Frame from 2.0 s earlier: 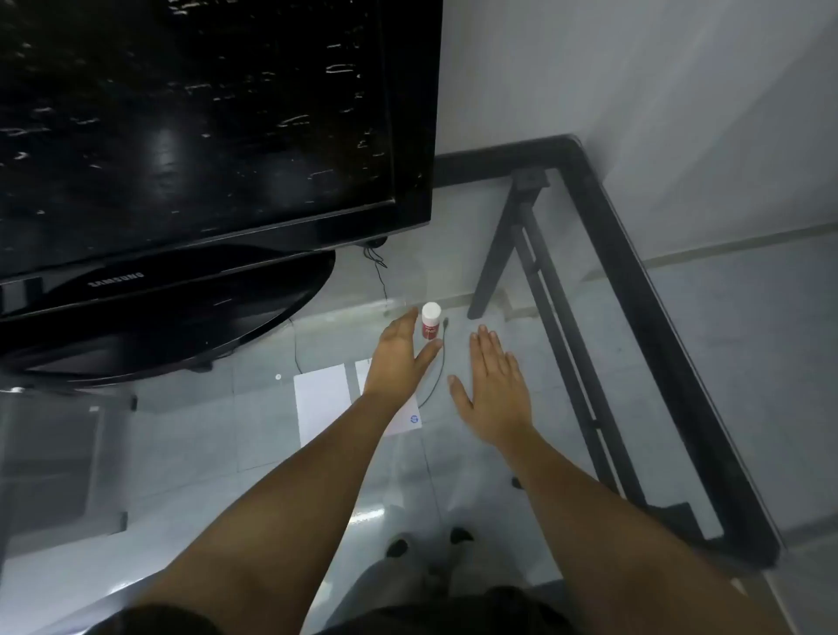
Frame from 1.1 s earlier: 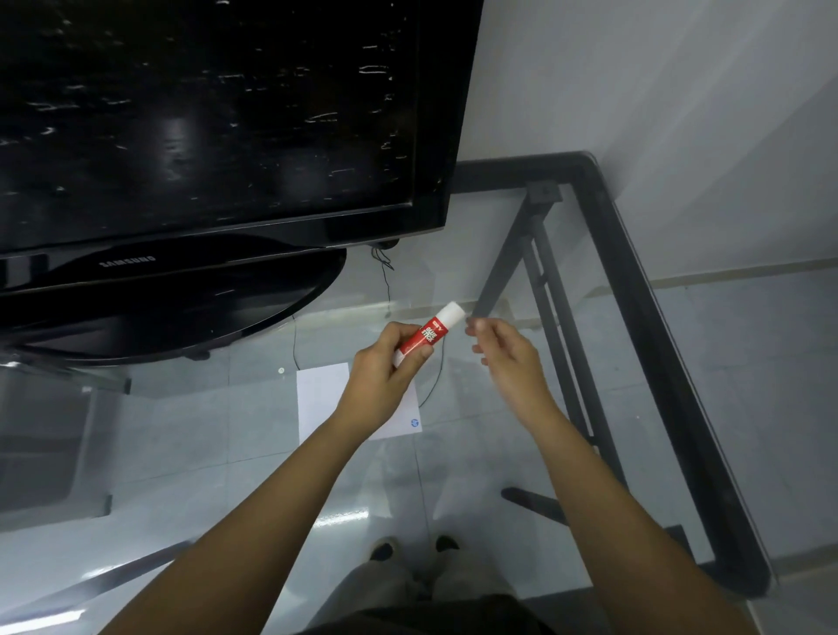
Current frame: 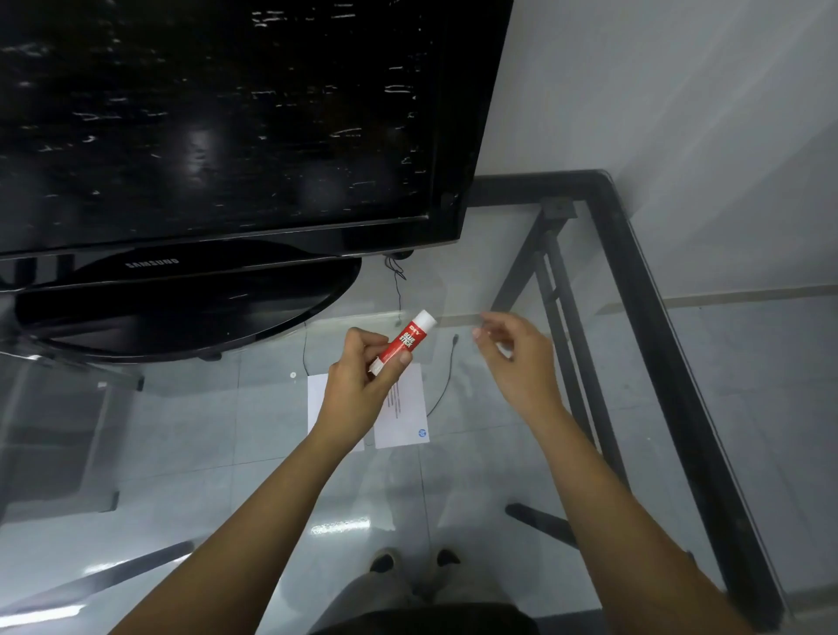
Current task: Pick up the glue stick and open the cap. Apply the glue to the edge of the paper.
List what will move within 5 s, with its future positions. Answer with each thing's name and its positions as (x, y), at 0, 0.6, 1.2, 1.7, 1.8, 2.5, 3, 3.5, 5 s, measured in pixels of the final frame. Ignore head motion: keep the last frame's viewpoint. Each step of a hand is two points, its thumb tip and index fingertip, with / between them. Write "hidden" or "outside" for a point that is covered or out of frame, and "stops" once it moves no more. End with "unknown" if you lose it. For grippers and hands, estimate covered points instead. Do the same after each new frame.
red and white glue stick: (403, 343) (429, 344) (415, 354) (412, 347) (414, 347) (419, 344) (414, 343) (356, 347) (369, 430)
left hand: (407, 351)/(390, 343) (389, 339)/(407, 361) (369, 353)/(395, 366) (398, 377)/(384, 357) (368, 357)/(391, 356) (378, 365)/(385, 353) (401, 382)/(374, 328) (341, 370)/(339, 353) (382, 444)/(379, 426)
right hand: (472, 330)/(479, 313) (443, 319)/(438, 340) (430, 331)/(421, 345) (435, 323)/(425, 330) (439, 319)/(433, 324) (438, 321)/(436, 328) (430, 322)/(428, 325) (401, 401)/(418, 347) (405, 436)/(409, 370)

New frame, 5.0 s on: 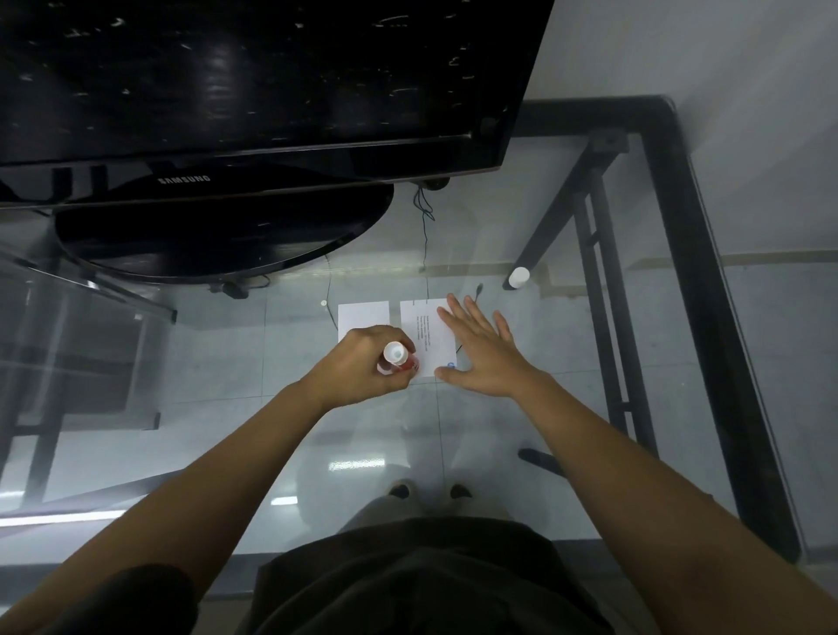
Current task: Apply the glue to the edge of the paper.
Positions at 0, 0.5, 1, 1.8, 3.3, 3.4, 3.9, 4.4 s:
red and white glue stick: (401, 359) (397, 302) (404, 302) (415, 293) (423, 281) (425, 290) (429, 291) (437, 339)
left hand: (413, 372)/(410, 355) (410, 326)/(407, 310) (415, 323)/(410, 310) (426, 312)/(420, 301) (433, 303)/(427, 291) (434, 310)/(428, 299) (440, 309)/(434, 295) (446, 358)/(440, 348)
right hand: (434, 369)/(440, 305) (434, 370)/(441, 305) (434, 369)/(440, 304) (434, 369)/(444, 301) (433, 369)/(461, 293) stops

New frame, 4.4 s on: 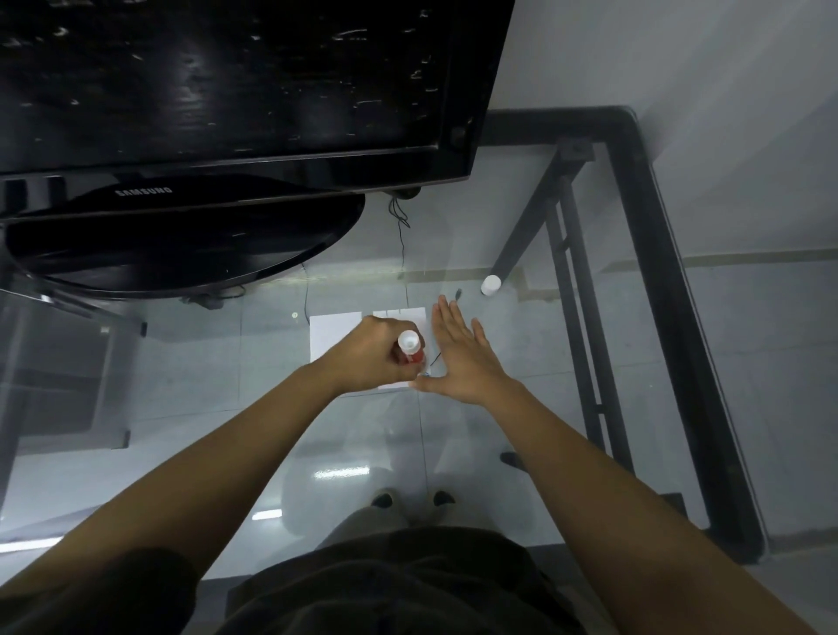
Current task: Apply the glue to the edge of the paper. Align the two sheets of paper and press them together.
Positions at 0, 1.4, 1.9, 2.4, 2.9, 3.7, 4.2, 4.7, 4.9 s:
red and white glue stick: (410, 348) (382, 366) (368, 286) (389, 270) (456, 247) (462, 265) stops
white paper with printed text: (405, 319) (405, 319) (405, 319) (405, 319) (405, 319) (405, 319) (405, 319) (411, 365) (409, 363)
left hand: (419, 368)/(413, 358) (388, 386)/(386, 373) (385, 302)/(376, 292) (382, 272)/(384, 272) (452, 264)/(453, 241) (447, 281)/(455, 249) (400, 342)/(390, 304) (402, 346)/(401, 322) (401, 348)/(397, 319)
right hand: (408, 378)/(434, 302) (412, 380)/(428, 306) (410, 381)/(427, 306) (407, 381)/(426, 305) (407, 378)/(426, 306) (407, 378)/(426, 305) (410, 377)/(430, 304) (424, 358)/(433, 344) (433, 350)/(434, 343)

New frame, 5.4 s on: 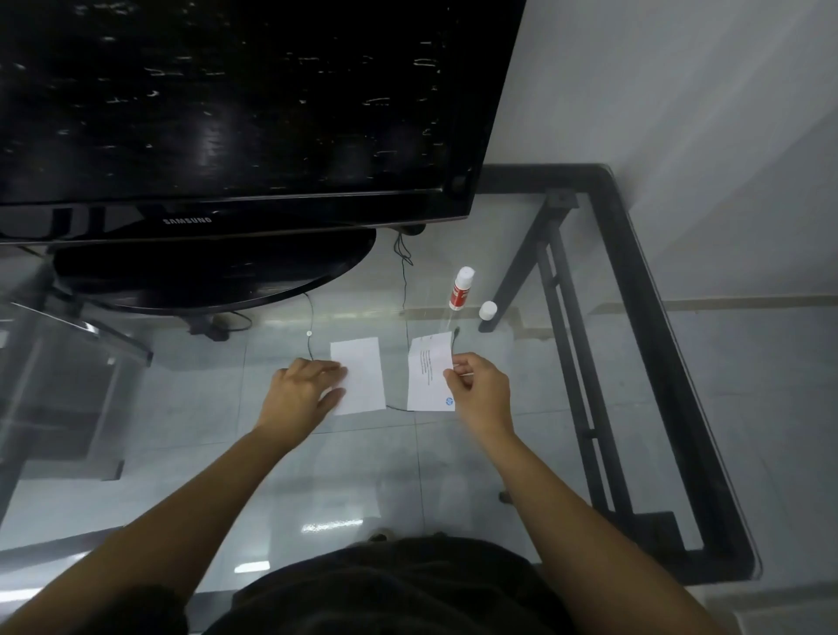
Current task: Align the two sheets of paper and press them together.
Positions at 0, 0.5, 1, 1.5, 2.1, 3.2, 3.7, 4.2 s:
white paper with printed text: (431, 372) (463, 371) (453, 366) (430, 368) (429, 401) (416, 390) stops
blank white paper: (357, 374) (416, 406) (415, 434) (415, 434) (415, 434) hidden hidden hidden
left hand: (334, 397)/(338, 377) (397, 399)/(399, 378) (395, 354)/(398, 354) (417, 339)/(414, 352) (401, 368)/(397, 385) (390, 363)/(375, 358) (394, 364)/(368, 355) (397, 383)/(357, 372)
right hand: (450, 371)/(452, 361) (479, 369)/(481, 358) (456, 368)/(470, 342) (426, 375)/(443, 346) (448, 358)/(455, 352) (437, 352)/(445, 344) (430, 357)/(433, 339) (427, 398)/(427, 355)

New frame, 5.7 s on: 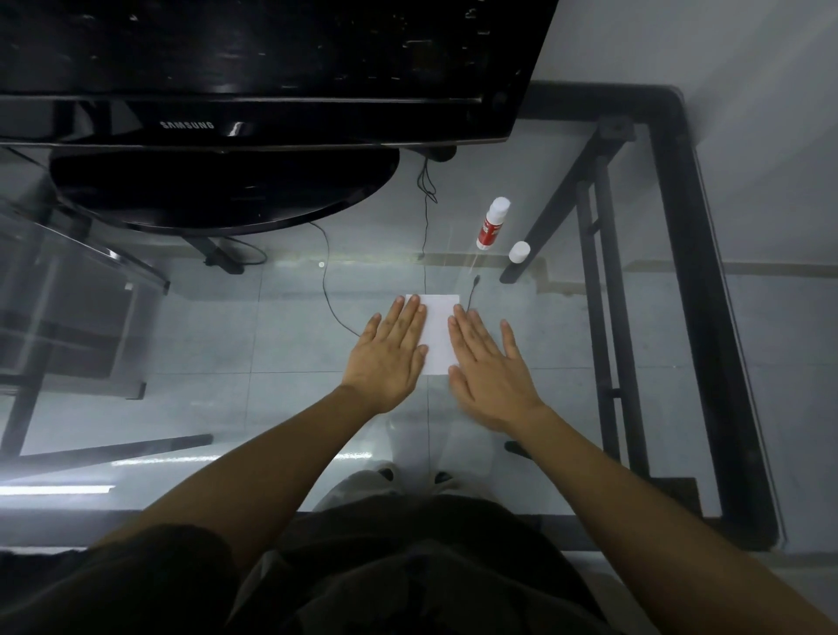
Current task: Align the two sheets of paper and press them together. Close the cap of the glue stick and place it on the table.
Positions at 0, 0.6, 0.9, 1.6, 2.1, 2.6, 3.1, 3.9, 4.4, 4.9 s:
red and white glue stick: (491, 227) (491, 227) (491, 227) (491, 227) (491, 227) (491, 227) (491, 227) (493, 224) (452, 226) (469, 214)
left hand: (423, 342)/(416, 301) (421, 344)/(415, 301) (422, 343)/(415, 302) (421, 343)/(414, 301) (429, 330)/(419, 289) (425, 331)/(406, 292) (422, 331)/(406, 291) (498, 233)/(489, 217) (442, 231)/(435, 235) (452, 221)/(443, 227)
right hand: (445, 365)/(449, 317) (453, 373)/(456, 328) (437, 352)/(445, 307) (455, 331)/(461, 289) (450, 335)/(455, 293) (450, 335)/(465, 292) (453, 334)/(469, 293) (504, 324)/(526, 290) (499, 304)/(525, 277) (475, 195)/(464, 217)

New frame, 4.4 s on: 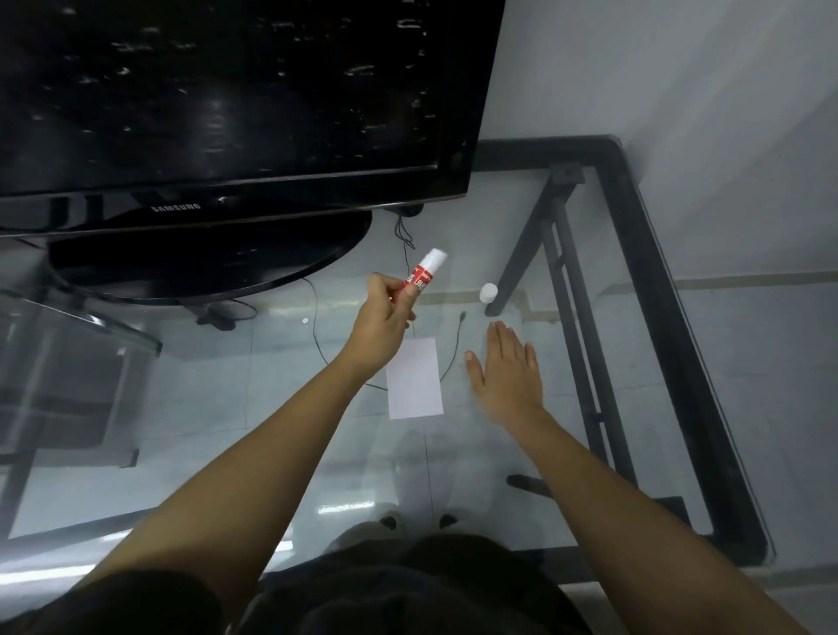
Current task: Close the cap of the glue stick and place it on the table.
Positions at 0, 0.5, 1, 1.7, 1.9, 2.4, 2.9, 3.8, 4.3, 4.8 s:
red and white glue stick: (419, 278) (429, 269) (432, 269) (431, 262) (427, 256) (420, 254) (420, 252) (414, 254) (413, 262) (407, 261)
white glue stick cap: (488, 293) (488, 293) (488, 293) (488, 293) (488, 293) (488, 293) (488, 293) (488, 293) (485, 292) (461, 239)
left hand: (410, 283)/(405, 286) (414, 276)/(408, 282) (405, 272)/(414, 283) (397, 262)/(417, 286) (392, 255)/(413, 289) (388, 257)/(399, 292) (385, 251)/(403, 294) (407, 282)/(387, 252) (406, 291)/(387, 260) (402, 288)/(384, 261)
right hand: (473, 343)/(495, 315) (432, 253)/(425, 271) (446, 246)/(436, 257) (449, 238)/(437, 246) (446, 233)/(437, 242) (438, 232)/(430, 242) (439, 231)/(431, 241) (518, 256)/(513, 254) (492, 303)/(491, 274) (466, 248)/(466, 237)

